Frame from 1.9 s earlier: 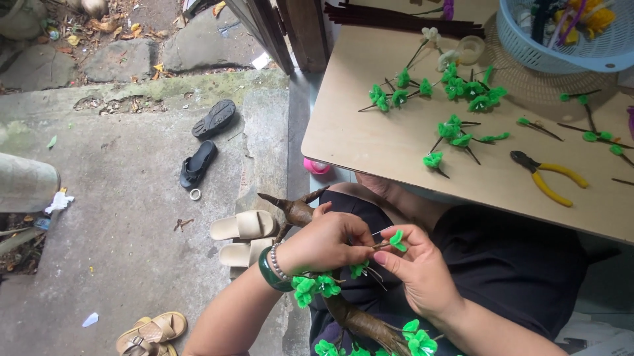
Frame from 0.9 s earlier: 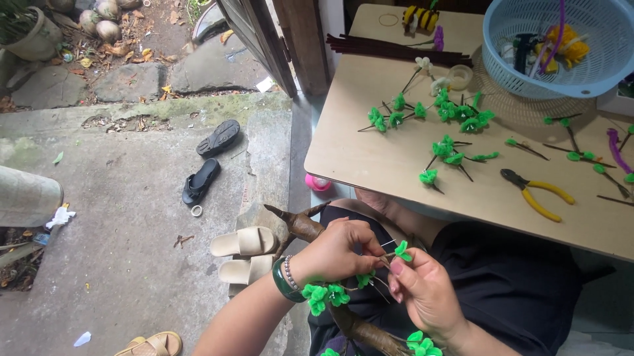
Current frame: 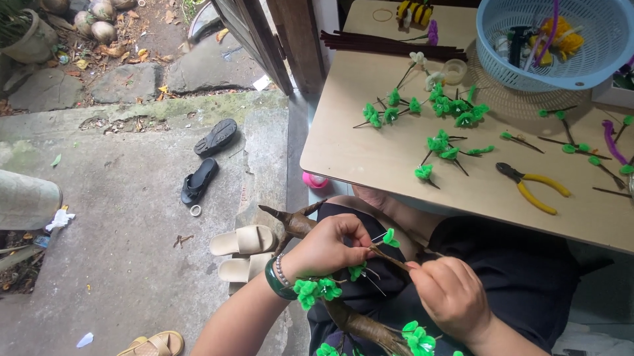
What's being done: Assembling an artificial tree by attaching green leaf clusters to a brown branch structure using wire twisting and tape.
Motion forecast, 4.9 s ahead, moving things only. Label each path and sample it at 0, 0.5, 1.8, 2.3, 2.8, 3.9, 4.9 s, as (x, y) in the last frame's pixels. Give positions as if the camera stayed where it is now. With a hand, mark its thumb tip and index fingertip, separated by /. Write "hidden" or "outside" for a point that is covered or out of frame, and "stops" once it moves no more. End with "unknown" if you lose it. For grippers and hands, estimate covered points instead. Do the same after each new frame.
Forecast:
small green leaf sprig: (389, 238) (383, 236) (397, 253) (404, 254) (396, 236) (390, 246) (392, 244)
brown floral tape strip: (393, 261) (396, 265) hidden (390, 240) (391, 252) (392, 263) hidden
left hand: (374, 255)/(366, 250) (369, 250)/(362, 247) (382, 268)/(366, 262) (384, 267)/(378, 262) (382, 253)/(379, 249) (374, 252)/(374, 257) (380, 260)/(369, 248)
right hand: (412, 266)/(414, 271) (408, 309)/(398, 300) (389, 256)/(387, 252) (397, 224)/(394, 223) (404, 272)/(401, 271) (414, 276)/(409, 274) (375, 270)/(377, 256)

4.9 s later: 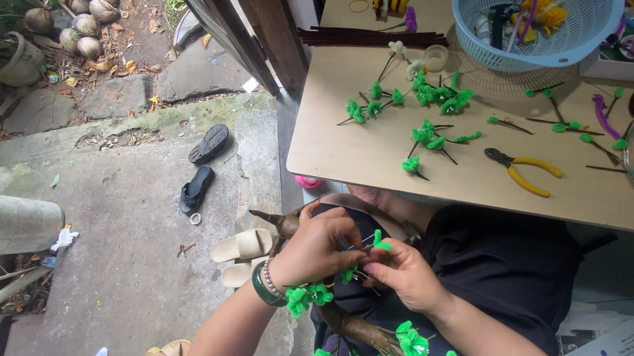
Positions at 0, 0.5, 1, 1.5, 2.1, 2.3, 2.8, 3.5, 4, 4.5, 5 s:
brown artificial tree with green blossoms: (332, 315) (330, 315) (323, 311) (316, 310) (321, 313) (319, 313) (320, 313) (320, 316) (318, 313) (313, 313) (318, 313)
small green leaf sprig: (380, 241) (378, 246) (348, 235) (349, 242) (361, 233) (356, 244) hidden hidden hidden hidden hidden
left hand: (367, 260)/(355, 248) (367, 263)/(359, 260) (345, 252)/(337, 250) (331, 240)/(351, 217) (363, 262)/(366, 262) (356, 264)/(363, 261) (340, 256)/(351, 251) (344, 260)/(349, 255) (345, 254)/(347, 250) (354, 252)/(336, 252) (345, 248)/(342, 246)
right hand: (366, 268)/(367, 254) (374, 261)/(379, 265) (399, 250)/(396, 236) (344, 245)/(333, 240) (354, 242)/(344, 236) (353, 252)/(336, 241) (351, 241)/(352, 243) (334, 241)/(355, 253) (340, 232)/(354, 246) (344, 236)/(358, 254) (345, 233)/(351, 248)

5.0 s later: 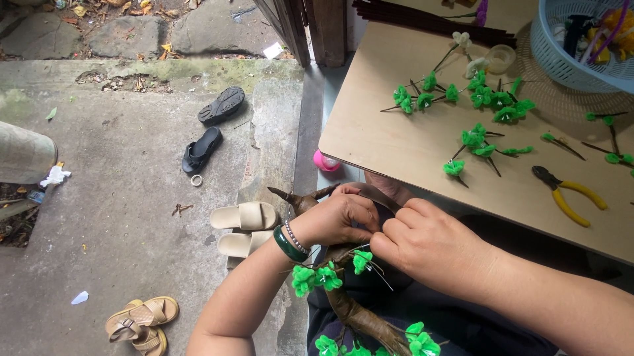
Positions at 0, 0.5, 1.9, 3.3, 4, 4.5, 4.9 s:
brown artificial tree with green blossoms: (340, 302) (339, 303) (343, 301) (353, 301) stops
small green leaf sprig: hidden hidden hidden (394, 237) (402, 235) (401, 235) (396, 222)
left hand: (376, 242)/(373, 238) (376, 246)/(373, 244) (375, 253)/(373, 247) (382, 251)/(381, 246) (397, 251)/(389, 238) (400, 247)/(393, 245) (406, 247)/(382, 231)
right hand: (391, 228)/(396, 245) (387, 232)/(393, 242) (381, 242)/(387, 238) (381, 258)/(390, 250) (382, 244)/(387, 251) (384, 244)/(393, 250) (380, 237)/(388, 241)

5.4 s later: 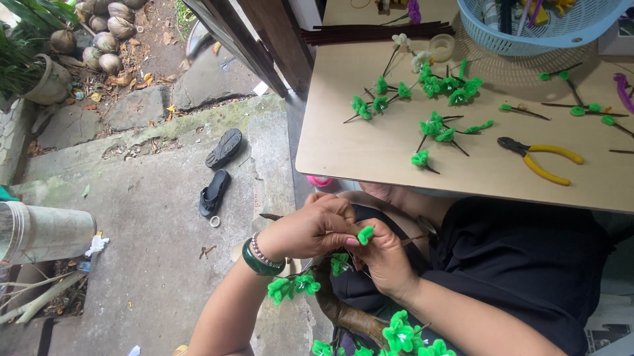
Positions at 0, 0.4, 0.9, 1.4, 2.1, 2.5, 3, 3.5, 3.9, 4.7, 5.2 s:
small green leaf sprig: (365, 234) (360, 228) (357, 221) (355, 224) (362, 227) (361, 225) (355, 222) (354, 218) (356, 225) (349, 224) (355, 222)
brown floral tape strip: (415, 238) (415, 237) (413, 238) (415, 239) (416, 239) (416, 240) (419, 240) (415, 238) (414, 237) (378, 239) (372, 236)
green pipe-cleaner flower on stem: (420, 158) (420, 158) (420, 158) (420, 158) (420, 158) (420, 158) (420, 158) (420, 158) (420, 158) (420, 158) (407, 160)
left hand: (356, 247)/(355, 247) (359, 244)/(348, 235) (365, 260)/(353, 233) (362, 233)/(339, 236) (360, 241)/(354, 244) (365, 249)/(346, 229) (357, 236)/(344, 234) (359, 242)/(340, 232) (349, 239)/(347, 239) (335, 239)/(329, 243) (337, 236)/(339, 234)
right hand: (352, 239)/(356, 238) (349, 237)/(355, 239) (341, 235)/(348, 237) (349, 253)/(350, 246) (356, 239)/(362, 240) (356, 238)/(358, 230) (351, 236)/(354, 237) (349, 233)/(353, 232) (343, 235)/(345, 242) (437, 185)/(432, 179) (409, 172)/(409, 166)

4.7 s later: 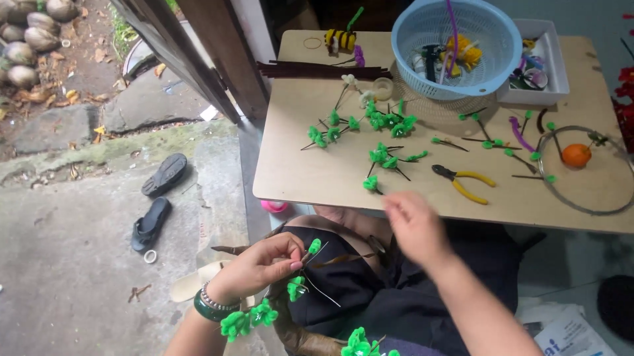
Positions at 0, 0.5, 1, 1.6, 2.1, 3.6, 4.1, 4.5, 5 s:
green pipe-cleaner flower on stem: (371, 184) (362, 185) (410, 135) (419, 122) stops
green pipe-cleaner flower on stem: (389, 163) (389, 163) (389, 163) (338, 216) (308, 249) (301, 253) (308, 254) (317, 256) (315, 262)
left hand: (301, 263)/(295, 267) (300, 260)/(302, 258) (292, 263)/(292, 269) (291, 259)/(300, 265) (302, 271)/(303, 265) (299, 271)/(302, 271) (300, 273)/(302, 269) stops
right hand: (389, 207)/(384, 201) (364, 195)/(364, 190) (412, 141)/(408, 123) (347, 228)/(344, 217) (312, 259)/(315, 256) (308, 258)/(306, 260) (316, 261)/(316, 262) (343, 255)/(343, 238) (415, 159)/(410, 155)

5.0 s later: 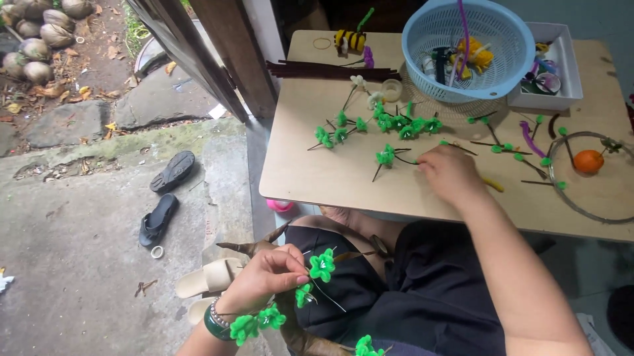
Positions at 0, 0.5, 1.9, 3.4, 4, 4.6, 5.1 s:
green pipe-cleaner flower on stem: (322, 265) (325, 262) (335, 263) (335, 264) (327, 263) (325, 259) (328, 265)
right hand: (424, 164)/(419, 160) (426, 167)/(418, 168) (348, 285)/(342, 275) (346, 266)/(344, 252) (327, 267)/(335, 259) (353, 240)/(353, 227) (314, 268)/(311, 267)

